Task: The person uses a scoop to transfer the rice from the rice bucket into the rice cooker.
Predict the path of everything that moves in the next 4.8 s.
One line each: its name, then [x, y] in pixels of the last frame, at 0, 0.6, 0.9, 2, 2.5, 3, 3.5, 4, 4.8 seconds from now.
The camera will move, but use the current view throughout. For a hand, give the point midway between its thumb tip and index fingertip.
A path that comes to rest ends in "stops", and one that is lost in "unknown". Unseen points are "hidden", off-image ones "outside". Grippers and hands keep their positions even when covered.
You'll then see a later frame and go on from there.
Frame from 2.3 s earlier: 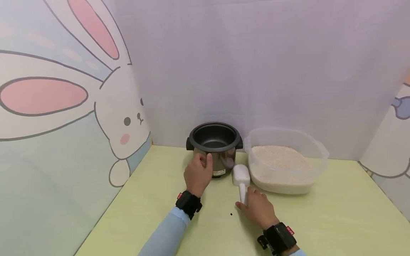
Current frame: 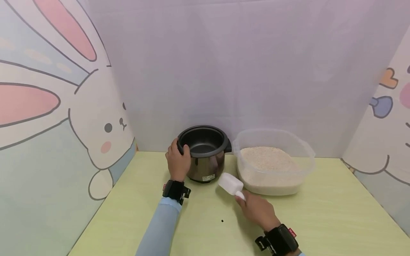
white plastic rice scoop: [233, 187] [229, 180] [233, 162] [264, 138] [270, 140] [272, 148] [277, 151] [273, 155] [264, 163]
right hand: [240, 197] [238, 193] [242, 178] [271, 152] [277, 152] [278, 160] [281, 163] [277, 165] [270, 168]

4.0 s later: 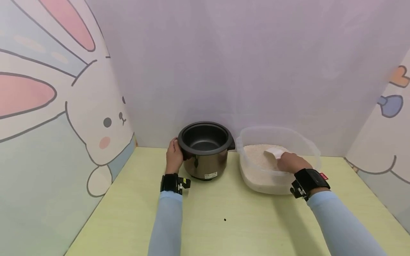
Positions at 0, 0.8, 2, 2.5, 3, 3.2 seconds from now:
white plastic rice scoop: [277, 154] [268, 161] [263, 160] [263, 153] [268, 143] hidden
right hand: [282, 164] [274, 166] [272, 161] [274, 156] [277, 148] unknown

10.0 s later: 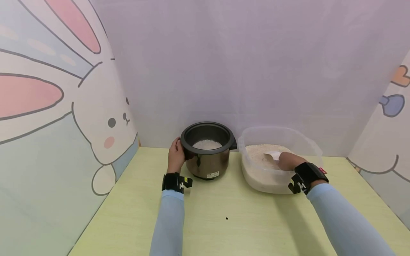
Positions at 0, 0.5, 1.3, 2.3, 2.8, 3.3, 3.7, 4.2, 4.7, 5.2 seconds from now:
white plastic rice scoop: hidden hidden [261, 157] [260, 152] [263, 144] [261, 133] [246, 127] [230, 125] [228, 123] [225, 123]

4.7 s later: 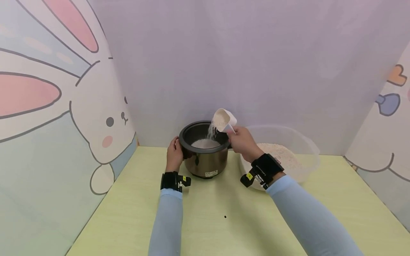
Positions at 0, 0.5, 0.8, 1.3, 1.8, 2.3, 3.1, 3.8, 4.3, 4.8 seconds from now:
white plastic rice scoop: [226, 122] [224, 122] [222, 122] [219, 125] [217, 129] [248, 124] [267, 152] hidden hidden [261, 156]
right hand: [230, 134] [229, 136] [228, 135] [227, 136] [228, 138] [255, 136] [276, 161] unknown

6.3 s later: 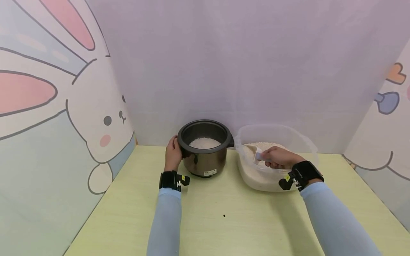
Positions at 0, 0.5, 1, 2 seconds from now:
white plastic rice scoop: [255, 154] [255, 148] [261, 139] hidden
right hand: [262, 157] [264, 151] [269, 144] unknown

